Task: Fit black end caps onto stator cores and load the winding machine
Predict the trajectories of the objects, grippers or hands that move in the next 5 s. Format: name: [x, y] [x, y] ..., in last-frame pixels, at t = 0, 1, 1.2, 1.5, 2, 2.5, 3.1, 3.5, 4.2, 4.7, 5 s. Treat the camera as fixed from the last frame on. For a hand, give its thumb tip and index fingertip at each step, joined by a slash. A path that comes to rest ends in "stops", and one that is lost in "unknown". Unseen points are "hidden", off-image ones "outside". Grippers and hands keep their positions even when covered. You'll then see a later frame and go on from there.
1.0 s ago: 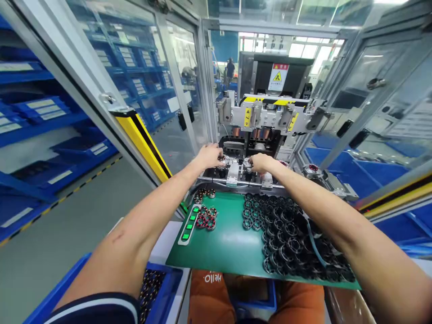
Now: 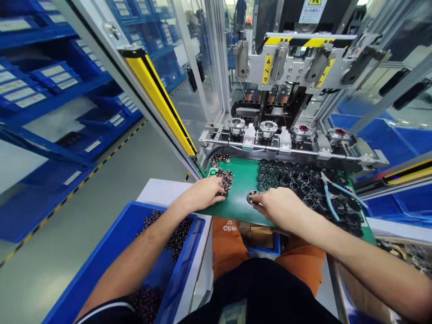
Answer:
wound stator with copper coils: [222, 190] [235, 178] stops
wound stator with copper coils: [252, 197] [246, 176] stops
wound stator with red coils: [303, 130] [303, 130] [303, 130] [306, 128] [301, 132] [314, 107] [236, 184] hidden hidden hidden [236, 183]
wound stator with red coils: [339, 134] [339, 134] [339, 134] [337, 132] [336, 133] [355, 224] [247, 189] hidden hidden hidden [245, 184]
steel stator core with black end caps: hidden hidden hidden hidden hidden hidden hidden hidden [286, 214] [317, 219] [247, 206]
steel stator core with black end caps: hidden hidden hidden hidden hidden hidden hidden hidden [309, 211] [365, 225] [420, 237]
left hand: [224, 196]/[221, 197] [254, 166]/[252, 159] [288, 139]/[287, 132] [306, 134]/[304, 127] [303, 139]/[297, 132] [313, 121]/[301, 122] [236, 190]/[234, 186] [255, 190]/[256, 184] [295, 231]/[288, 196] [323, 235]/[317, 203] [251, 213]/[246, 193]
right hand: [257, 201]/[259, 203] [287, 138]/[290, 137] unknown

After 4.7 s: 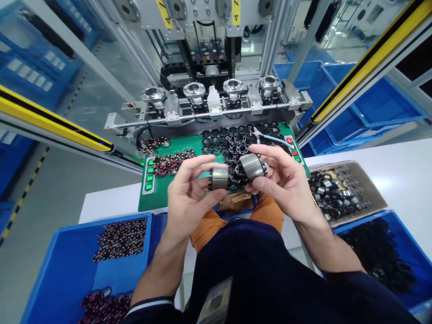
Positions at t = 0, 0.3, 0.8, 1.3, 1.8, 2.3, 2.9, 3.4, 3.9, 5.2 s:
steel stator core with black end caps: [219, 177] [176, 187] [184, 190] [183, 192] [177, 187] [192, 195] [137, 131] [139, 85] [143, 85] [151, 93]
steel stator core with black end caps: [252, 167] [324, 161] [316, 172] [313, 173] [318, 168] [312, 174] [283, 104] [190, 80] [195, 82] [193, 89]
left hand: [229, 191]/[216, 161] [184, 193]/[171, 174] [197, 187]/[188, 182] [190, 193]/[178, 185] [188, 190]/[174, 177] [199, 192]/[190, 186] [144, 141]/[131, 121] [132, 76]/[125, 89] [134, 75]/[124, 90] [204, 156]/[206, 153]
right hand: [246, 182]/[246, 150] [315, 167]/[327, 152] [303, 171]/[310, 165] [304, 173]/[310, 169] [309, 172]/[316, 163] [303, 173]/[309, 169] [281, 121]/[282, 95] [196, 91]/[187, 76] [192, 94]/[194, 78] [207, 146]/[210, 145]

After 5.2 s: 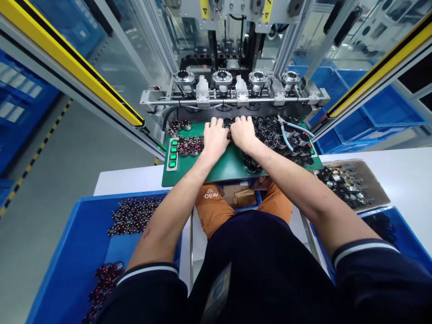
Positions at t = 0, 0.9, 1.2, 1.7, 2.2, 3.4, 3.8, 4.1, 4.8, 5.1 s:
steel stator core with black end caps: hidden [212, 155] [219, 167] [208, 157] [219, 170] [253, 74] [254, 73] [255, 78] stops
steel stator core with black end caps: hidden [351, 145] [328, 162] [337, 161] [327, 161] [291, 73] [290, 71] [291, 70] [289, 79] [289, 79]
left hand: [227, 139]/[229, 137] [224, 160]/[213, 142] [228, 164]/[220, 161] [218, 161]/[210, 150] [227, 168]/[222, 163] [254, 81]/[255, 71] [257, 80]/[257, 67] [258, 94]/[258, 73] [190, 75]/[180, 60] [196, 81]/[194, 72]
right hand: [230, 131]/[232, 130] [339, 150]/[352, 139] [319, 162]/[325, 158] [325, 160]/[334, 152] [316, 161]/[321, 158] [290, 82]/[285, 73] [286, 79]/[285, 72] [286, 78]/[285, 71] [289, 91]/[286, 72] [282, 81]/[280, 70]

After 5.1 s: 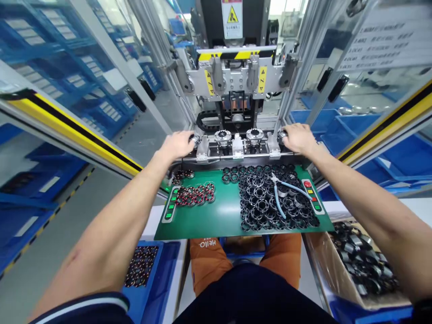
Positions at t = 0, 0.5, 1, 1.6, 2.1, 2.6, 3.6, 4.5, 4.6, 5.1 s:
wound stator with red coils: [210, 196] [210, 196] [212, 200] [224, 291] [237, 293] [253, 289] [254, 288] [245, 291] [242, 294] [236, 285]
left hand: [199, 143]/[199, 133] [211, 185]/[206, 181] [217, 202]/[215, 205] [228, 300]/[211, 284] [242, 305]/[225, 283] [238, 298]/[244, 306] [243, 280]/[242, 284] [246, 312]/[236, 273] [250, 311]/[240, 276] [246, 293]/[238, 277]
right hand: [278, 137]/[276, 126] [272, 137]/[276, 124] [314, 205]/[321, 199] [312, 210]/[317, 204] [274, 286]/[270, 254] [247, 303]/[248, 277] [251, 296]/[251, 267] [241, 301]/[243, 260] [239, 303]/[239, 263] [257, 276]/[258, 274]

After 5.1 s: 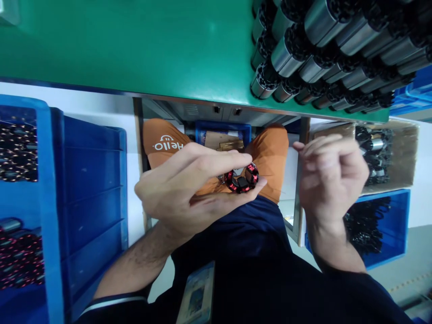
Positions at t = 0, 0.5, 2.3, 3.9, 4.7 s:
wound stator with red coils: [242, 176] [244, 169] [264, 187] [269, 188] [243, 160]
left hand: [265, 187]/[252, 162] [269, 169]/[261, 154] [262, 190]/[276, 185] [259, 192]/[281, 200] [244, 160]/[247, 152]
right hand: [299, 161]/[300, 158] [270, 172]/[275, 170] [270, 210]/[283, 206] [275, 207]/[289, 207] [302, 183]/[309, 185]

